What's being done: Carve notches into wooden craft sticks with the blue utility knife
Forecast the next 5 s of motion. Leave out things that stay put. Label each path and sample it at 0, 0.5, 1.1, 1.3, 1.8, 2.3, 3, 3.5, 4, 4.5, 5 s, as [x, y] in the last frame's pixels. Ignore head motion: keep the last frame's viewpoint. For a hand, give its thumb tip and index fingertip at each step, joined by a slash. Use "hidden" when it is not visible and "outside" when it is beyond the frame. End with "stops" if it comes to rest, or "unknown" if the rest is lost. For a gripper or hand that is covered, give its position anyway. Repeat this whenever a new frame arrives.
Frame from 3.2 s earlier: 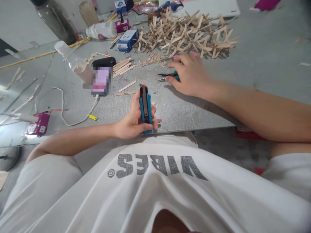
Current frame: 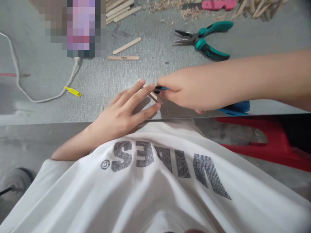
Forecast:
blue utility knife: hidden [186, 81] [193, 82] [191, 83] [195, 72] [173, 68] [171, 65] [206, 12] [177, 55] stops
wooden craft stick: [154, 96] [155, 35] [165, 39] [161, 43] [159, 50] [156, 49] [159, 49] [158, 56] [156, 51] [155, 52] [155, 55]
left hand: [142, 119]/[156, 110] [173, 64]/[157, 77] [174, 63]/[154, 79] [171, 65]/[155, 77] [163, 70]/[155, 76] [149, 70]/[153, 74] [150, 70]/[153, 75] [150, 72]/[154, 76] [146, 70]/[152, 73] stops

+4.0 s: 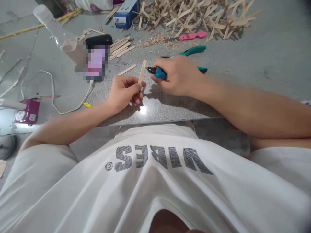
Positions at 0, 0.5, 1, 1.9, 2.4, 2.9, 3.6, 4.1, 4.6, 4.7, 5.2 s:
blue utility knife: [163, 74] [163, 74] [163, 74] [163, 75] [165, 71] [172, 78] [165, 73] [164, 70] [168, 66] [170, 60] [160, 99]
wooden craft stick: [141, 74] [142, 75] [143, 76] [142, 73] [141, 74] [142, 73] [140, 67] [140, 67] [141, 68] [143, 71] [145, 109]
left hand: [141, 86]/[145, 88] [141, 85]/[144, 87] [142, 85]/[144, 87] [140, 86]/[143, 87] [139, 85]/[142, 87] [142, 83]/[143, 86] [142, 79]/[141, 83] [141, 78]/[141, 83] [143, 79]/[142, 84] [144, 81]/[144, 85] [140, 112]/[132, 111]
right hand: [151, 78]/[151, 75] [154, 77]/[160, 77] [154, 77]/[160, 78] [154, 77]/[159, 79] [153, 75]/[162, 78] [150, 76]/[159, 80] [155, 78]/[166, 75] [153, 74]/[168, 74] [152, 73]/[167, 72] [153, 66]/[161, 67] [153, 104]/[159, 103]

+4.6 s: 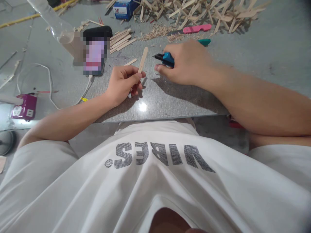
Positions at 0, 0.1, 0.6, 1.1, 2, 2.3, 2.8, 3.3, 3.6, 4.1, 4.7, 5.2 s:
blue utility knife: [170, 60] [173, 54] [161, 95] [162, 106] [167, 117] [167, 118] [167, 118] [163, 114] [166, 119] [168, 121] [167, 118] [166, 122]
wooden craft stick: [142, 62] [145, 65] [146, 105] [145, 110] [145, 116] stops
left hand: [144, 74]/[143, 79] [146, 76]/[145, 80] [141, 108]/[132, 107] [139, 127]/[141, 123] [143, 119]/[142, 120] stops
right hand: [154, 68]/[169, 66] [155, 60]/[164, 61] [154, 100]/[160, 100] [154, 114]/[168, 114] [163, 124]/[175, 126] [161, 126]/[174, 127] [162, 126]/[176, 127] [154, 119]/[172, 120] [161, 125]/[175, 125] [164, 127]/[174, 128] [163, 126]/[175, 127] [163, 129]/[172, 127]

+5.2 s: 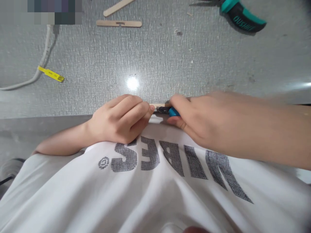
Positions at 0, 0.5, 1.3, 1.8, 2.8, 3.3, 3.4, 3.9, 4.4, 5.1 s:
blue utility knife: [175, 113] [177, 111] [176, 107] [176, 108] [177, 104] [177, 104] [178, 104] [177, 105] [174, 103] [171, 113]
right hand: [171, 122]/[182, 119] [172, 119]/[181, 117] [171, 119]/[184, 116] [172, 117]/[180, 113] [163, 112]/[180, 111] [165, 111]/[178, 111] [164, 111]/[179, 112] [172, 114]/[187, 116] [162, 109]/[190, 116] [171, 119]/[183, 119]

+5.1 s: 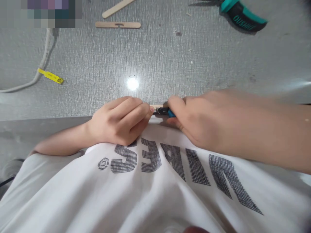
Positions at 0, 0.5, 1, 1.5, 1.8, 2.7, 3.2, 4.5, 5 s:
blue utility knife: [172, 113] [173, 115] [174, 115] [174, 115] [176, 115] [186, 98] [181, 98] [162, 59] [162, 58]
wooden craft stick: [153, 107] [153, 105] [153, 106] [153, 105] [154, 105] [157, 105] [155, 102] [145, 55] [145, 56]
left hand: [148, 114]/[147, 115] [147, 113]/[147, 115] [148, 113]/[147, 115] [148, 111]/[146, 114] [149, 111]/[146, 113] [144, 102]/[140, 107] [146, 101]/[143, 106] [139, 57]/[130, 71] [140, 61]/[130, 72]
right hand: [171, 120]/[184, 119] [170, 117]/[182, 117] [170, 118]/[182, 117] [173, 114]/[184, 115] [172, 114]/[184, 113] [170, 105]/[178, 95] [164, 106]/[179, 99] [155, 61]/[162, 55] [157, 61]/[162, 53]

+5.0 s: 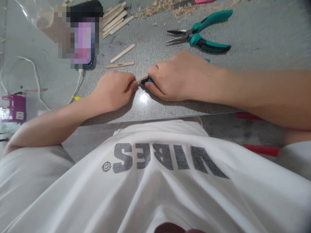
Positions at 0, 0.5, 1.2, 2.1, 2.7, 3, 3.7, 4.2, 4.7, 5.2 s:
blue utility knife: [152, 81] [150, 82] [149, 81] [148, 81] [147, 80] [148, 79] [156, 77] [164, 67] [180, 60] [178, 66]
wooden craft stick: [139, 81] [140, 81] [140, 79] [140, 77] [140, 75] [139, 77] [143, 79] [139, 72] [144, 88] [144, 90]
left hand: [135, 84]/[130, 92] [137, 84]/[130, 94] [136, 85]/[132, 95] [133, 86]/[130, 92] [134, 89]/[128, 91] [135, 83]/[129, 90] [135, 84]/[135, 92] [135, 77]/[127, 88] [140, 90]/[136, 105] [143, 90]/[135, 105]
right hand: [147, 84]/[153, 77] [145, 86]/[152, 79] [144, 86]/[150, 78] [142, 85]/[150, 78] [139, 85]/[154, 82] [142, 84]/[153, 80] [147, 84]/[161, 83] [150, 76]/[158, 71] [147, 85]/[164, 86] [148, 89]/[164, 89]

